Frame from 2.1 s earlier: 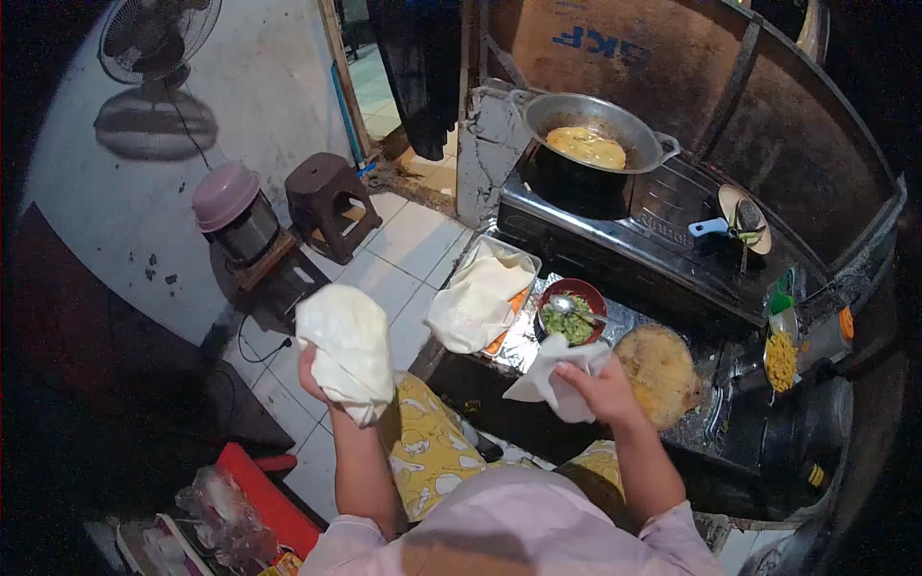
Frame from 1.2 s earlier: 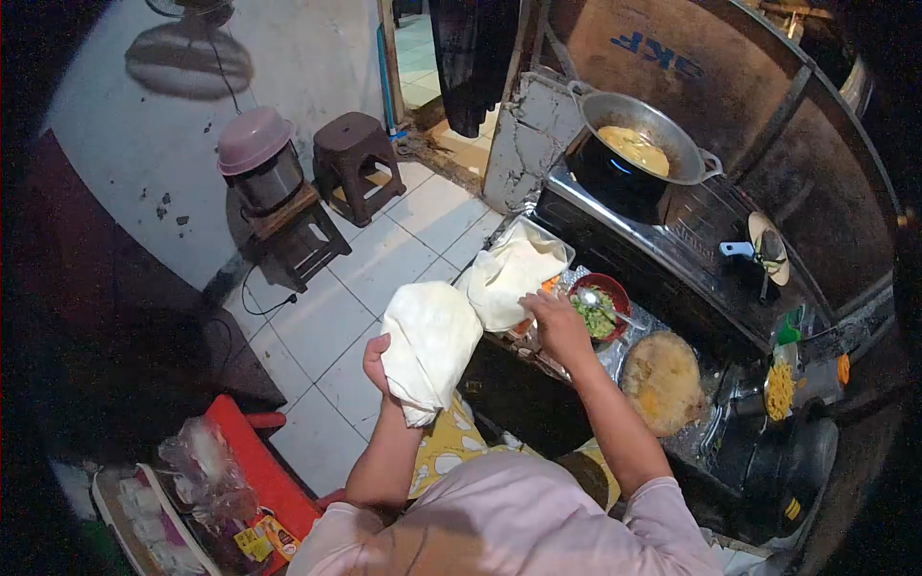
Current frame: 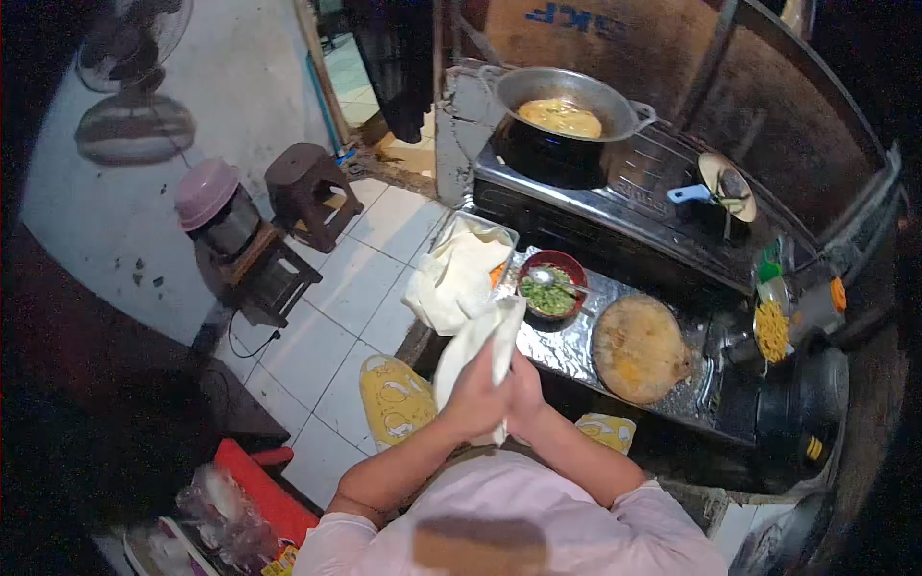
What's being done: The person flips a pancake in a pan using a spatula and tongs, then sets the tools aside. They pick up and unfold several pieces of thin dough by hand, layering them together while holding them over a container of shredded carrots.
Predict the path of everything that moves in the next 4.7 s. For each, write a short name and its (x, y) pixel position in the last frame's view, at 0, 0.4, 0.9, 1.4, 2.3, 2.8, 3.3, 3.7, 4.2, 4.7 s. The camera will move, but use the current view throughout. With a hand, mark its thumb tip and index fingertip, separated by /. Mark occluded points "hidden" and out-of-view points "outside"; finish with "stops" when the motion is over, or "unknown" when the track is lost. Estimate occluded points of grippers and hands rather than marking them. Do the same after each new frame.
stack of thin white dough sheets: (475, 353) (539, 347) (552, 338) (529, 351) (473, 292) (455, 261) (321, 262) (322, 372) (327, 373) (354, 371)
thin white dough sheet: hidden hidden hidden hidden (548, 368) (559, 339) (554, 384) (462, 276) (442, 279) (442, 290)
left hand: (509, 378)/(506, 329) (528, 391)/(535, 375) (549, 397)/(539, 371) (528, 357)/(523, 357) (442, 229)/(448, 221) (392, 155)/(399, 162) (282, 195)/(292, 197) (279, 335)/(287, 332) (295, 335)/(303, 330) (325, 323)/(335, 317)
right hand: (507, 341)/(476, 336) (552, 321)/(527, 306) (535, 343)/(519, 342) (502, 346)/(487, 333) (608, 331)/(546, 319) (572, 360)/(551, 319) (555, 375)/(542, 357) (501, 263)/(492, 257) (453, 315)/(440, 295) (462, 255)/(454, 251)

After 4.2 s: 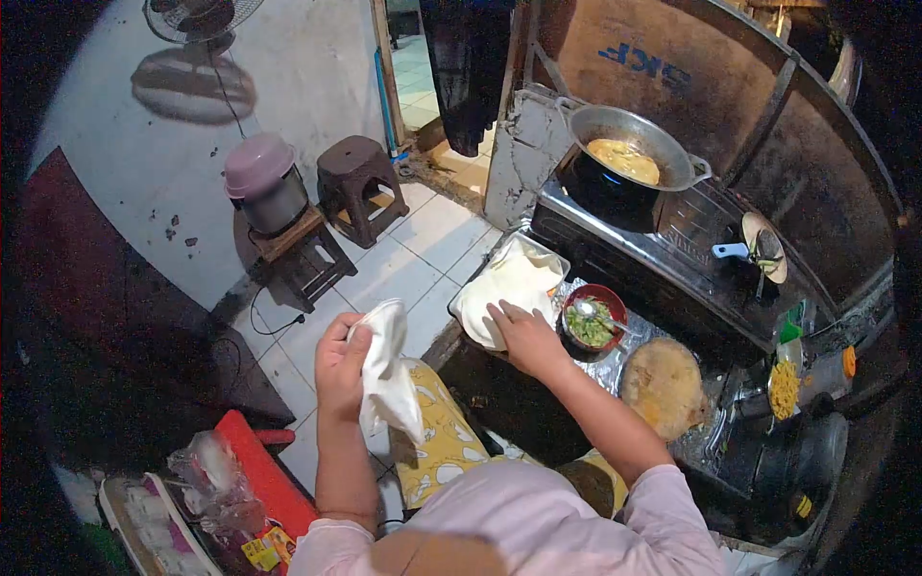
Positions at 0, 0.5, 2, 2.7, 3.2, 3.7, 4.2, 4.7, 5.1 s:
stack of thin white dough sheets: (389, 367) (418, 370) (581, 364) (593, 366) (594, 366) (607, 391) (596, 376) (571, 383) (589, 382)
thin white dough sheet: (504, 295) (500, 305) (539, 289) stops
thin white dough sheet: hidden hidden hidden hidden hidden (573, 367) (554, 347) (526, 357) (507, 344)
left hand: (363, 325)/(370, 321) (400, 318)/(408, 314) (590, 423)/(596, 405) (600, 429)/(599, 418) (601, 417)/(596, 411) (575, 340)/(571, 344) (547, 318)/(550, 303) (539, 352)/(533, 342) (520, 294)/(516, 298)
right hand: (505, 331)/(496, 310) (525, 276)/(516, 271) (599, 352)/(574, 329) (613, 360)/(576, 331) (606, 355)/(586, 333) (641, 353)/(595, 334) (618, 390)/(585, 338) (602, 396)/(565, 347) (634, 400)/(589, 350)

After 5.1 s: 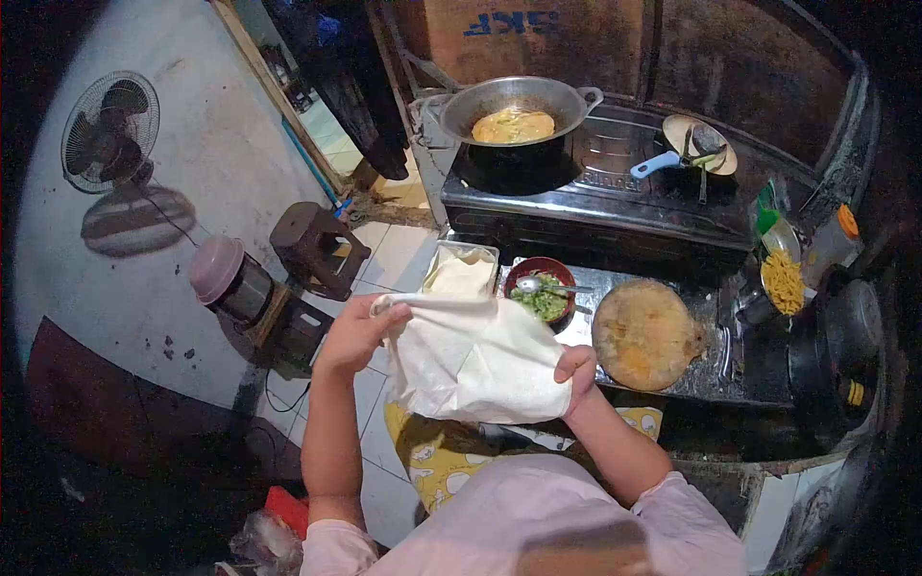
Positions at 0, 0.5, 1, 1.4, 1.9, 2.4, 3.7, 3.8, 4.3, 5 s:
stack of thin white dough sheets: (511, 367) (514, 366) (511, 363) (512, 361) (534, 348) (570, 352) (459, 348) (434, 350) (432, 356) (442, 343)
thin white dough sheet: (425, 356) (411, 356) (396, 348) (395, 363) (373, 345) (379, 287) (432, 306) stops
left hand: (406, 310)/(410, 313) (376, 304)/(388, 309) (350, 313)/(372, 310) (336, 335)/(356, 325) (315, 315)/(334, 306) (341, 256)/(359, 252) (419, 371)/(448, 334) (415, 370)/(445, 334) (422, 380)/(446, 336) (423, 360)/(452, 334)
right hand: (567, 370)/(503, 335) (575, 375)/(510, 337) (575, 375)/(516, 332) (578, 373)/(522, 324) (612, 363)/(553, 306) (626, 369)/(571, 309) (463, 396)/(429, 328) (453, 400)/(428, 340) (447, 401)/(433, 350) (452, 397)/(450, 374)

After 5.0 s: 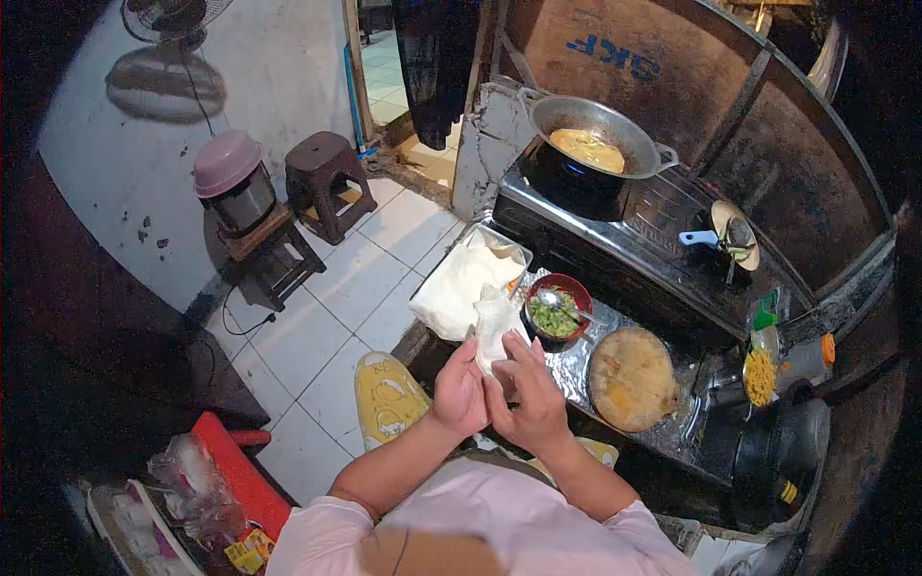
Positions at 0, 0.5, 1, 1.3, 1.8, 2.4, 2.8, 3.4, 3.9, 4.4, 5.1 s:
stack of thin white dough sheets: (497, 328) (495, 339) (501, 373) (506, 366) (501, 376) (556, 342) (572, 349) (580, 356) (599, 359) (628, 378) (598, 347)
thin white dough sheet: hidden hidden hidden hidden hidden (443, 323) (425, 321) (407, 299) (409, 252) (434, 248) (472, 288)
left hand: (470, 340)/(504, 322) (469, 340)/(503, 326) (490, 340)/(496, 337) (502, 341)/(506, 336) (479, 338)/(480, 335) (408, 263)/(413, 277) (368, 268)/(384, 281) (360, 219)/(370, 236) (393, 160)/(402, 176) (464, 181)/(461, 199) (447, 299)/(438, 286)
right hand: (490, 385)/(499, 362) (506, 358)/(509, 350) (534, 338)/(533, 335) (527, 353)/(528, 340) (541, 362)/(540, 359) (605, 320)/(599, 314) (619, 327)/(612, 323) (636, 331)/(631, 328) (646, 341)/(640, 338) (650, 350)/(644, 343) (614, 317)/(611, 309)

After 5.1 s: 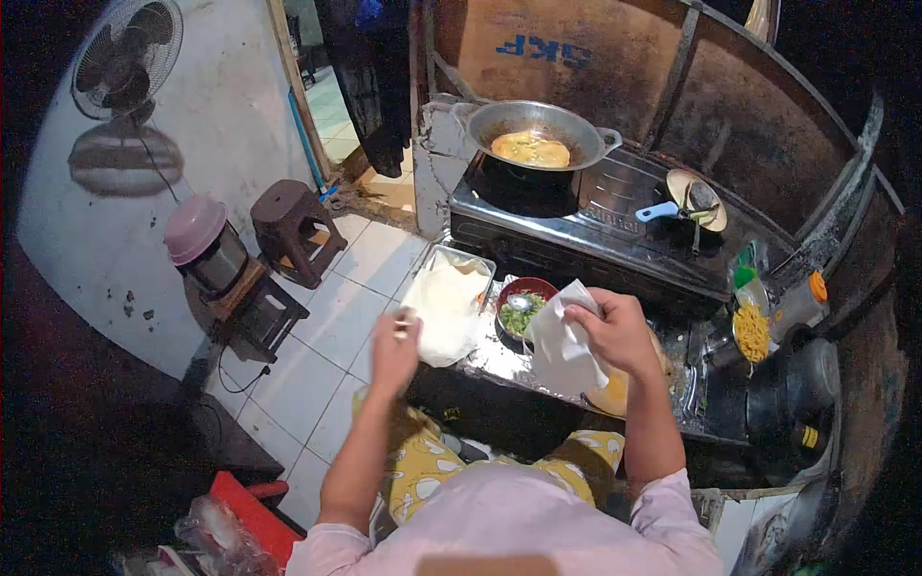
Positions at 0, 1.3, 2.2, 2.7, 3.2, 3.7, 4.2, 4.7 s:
stack of thin white dough sheets: (565, 343) (455, 407) (432, 323) stops
second stack of white dough sheets: hidden hidden (450, 263) (440, 259) (441, 263) (445, 255) (449, 227) (429, 312)
left hand: (415, 325)/(406, 313) (439, 371)/(472, 367) (377, 316)/(368, 304) (385, 317)/(375, 301) (420, 283)/(412, 269) (420, 283)/(413, 280) (418, 259)/(409, 247) (411, 310)/(438, 285)
right hand: (571, 312)/(568, 304) (474, 364)/(474, 353) (475, 270)/(475, 263) (456, 262)/(459, 258) (448, 248)/(452, 242) (451, 224)/(450, 215) (454, 192)/(449, 179) (421, 378)/(412, 364)

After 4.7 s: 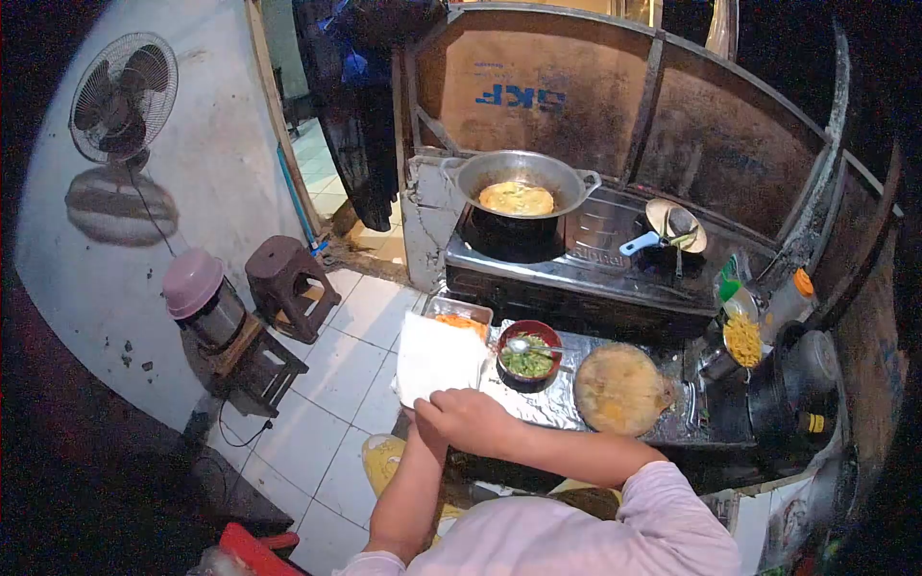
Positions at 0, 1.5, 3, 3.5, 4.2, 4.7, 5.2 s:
second stack of white dough sheets: (439, 360) (527, 377) (542, 402) (549, 397) (575, 386) (571, 429) (508, 402)
left hand: (421, 359)/(445, 335) (516, 403)/(486, 361) (511, 401)/(520, 397) (524, 397)/(521, 382) (546, 400)/(549, 372) (549, 427)/(558, 405) (474, 395)/(467, 380)
right hand: (437, 421)/(428, 408) (530, 422)/(513, 383) (573, 398)/(563, 390) (578, 385)/(572, 380) (619, 367)/(613, 361) (606, 420)/(598, 418) (549, 389)/(539, 382)

